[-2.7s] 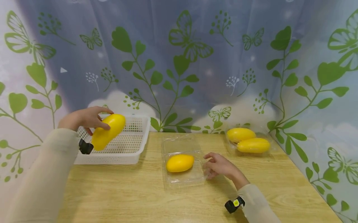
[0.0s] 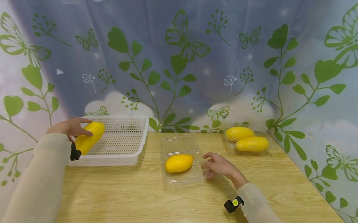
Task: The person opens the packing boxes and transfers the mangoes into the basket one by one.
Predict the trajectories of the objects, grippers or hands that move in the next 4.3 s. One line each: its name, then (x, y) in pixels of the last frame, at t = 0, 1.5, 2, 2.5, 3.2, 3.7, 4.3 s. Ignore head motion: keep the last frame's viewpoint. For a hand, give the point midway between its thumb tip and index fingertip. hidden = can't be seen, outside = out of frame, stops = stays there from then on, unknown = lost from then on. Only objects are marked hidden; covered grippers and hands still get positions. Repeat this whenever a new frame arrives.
left hand: (97, 128) (91, 133) unknown

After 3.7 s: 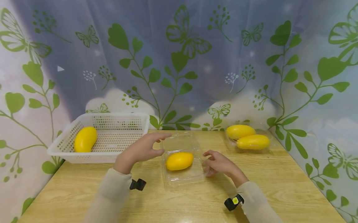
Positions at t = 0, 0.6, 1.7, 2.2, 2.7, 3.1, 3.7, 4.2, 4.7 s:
small yellow mango: (180, 161) (180, 161) (180, 161) (180, 161) (181, 163) (183, 163) (184, 159) (182, 157) (178, 152)
left hand: (168, 141) (177, 147) (181, 152) (182, 156) (185, 160) (187, 159) (186, 156) (185, 154) (180, 150)

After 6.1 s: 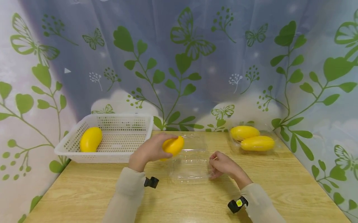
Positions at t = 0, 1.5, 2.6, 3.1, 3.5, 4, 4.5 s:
small yellow mango: (172, 147) (152, 139) (136, 131) (132, 130) (127, 129) (123, 130) (119, 129)
left hand: (175, 145) (156, 137) (143, 130) (139, 128) (135, 127) (131, 127) (127, 126)

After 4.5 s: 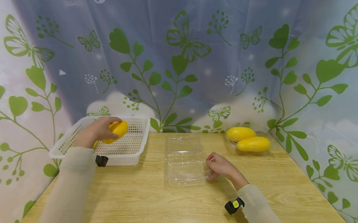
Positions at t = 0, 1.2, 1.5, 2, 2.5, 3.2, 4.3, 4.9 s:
small yellow mango: (115, 131) (107, 133) (104, 136) (99, 140) (100, 141) (101, 140) (100, 147) (100, 147)
left hand: (124, 128) (116, 129) (113, 132) (108, 135) (108, 136) (106, 136) (113, 127) (141, 121)

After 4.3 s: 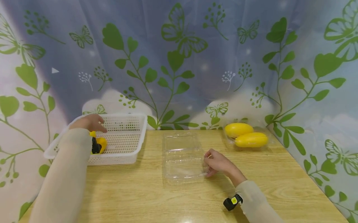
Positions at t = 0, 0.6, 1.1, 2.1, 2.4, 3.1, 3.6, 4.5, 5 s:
left hand: (109, 126) (138, 119) (161, 148) (165, 159) (165, 159) (165, 158) (165, 158) (165, 157) (164, 155)

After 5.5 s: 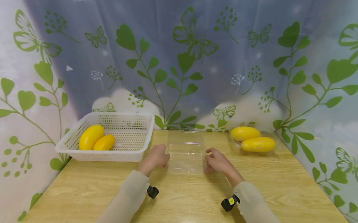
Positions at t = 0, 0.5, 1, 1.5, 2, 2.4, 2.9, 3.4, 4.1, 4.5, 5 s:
closed clear plastic box of two mangoes: (253, 140) (253, 140) (253, 140) (253, 140) (253, 140) (253, 140) (253, 140) (253, 140) (253, 140) (250, 143) (249, 152)
left hand: (169, 152) (168, 148) (167, 147) (169, 148) (172, 136) (175, 133) (202, 130) (221, 138) (231, 141) (229, 141) (227, 150)
right hand: (204, 152) (202, 148) (202, 148) (205, 146) (208, 145) (209, 144) (222, 138) (260, 130) (265, 133) (261, 137) (260, 143)

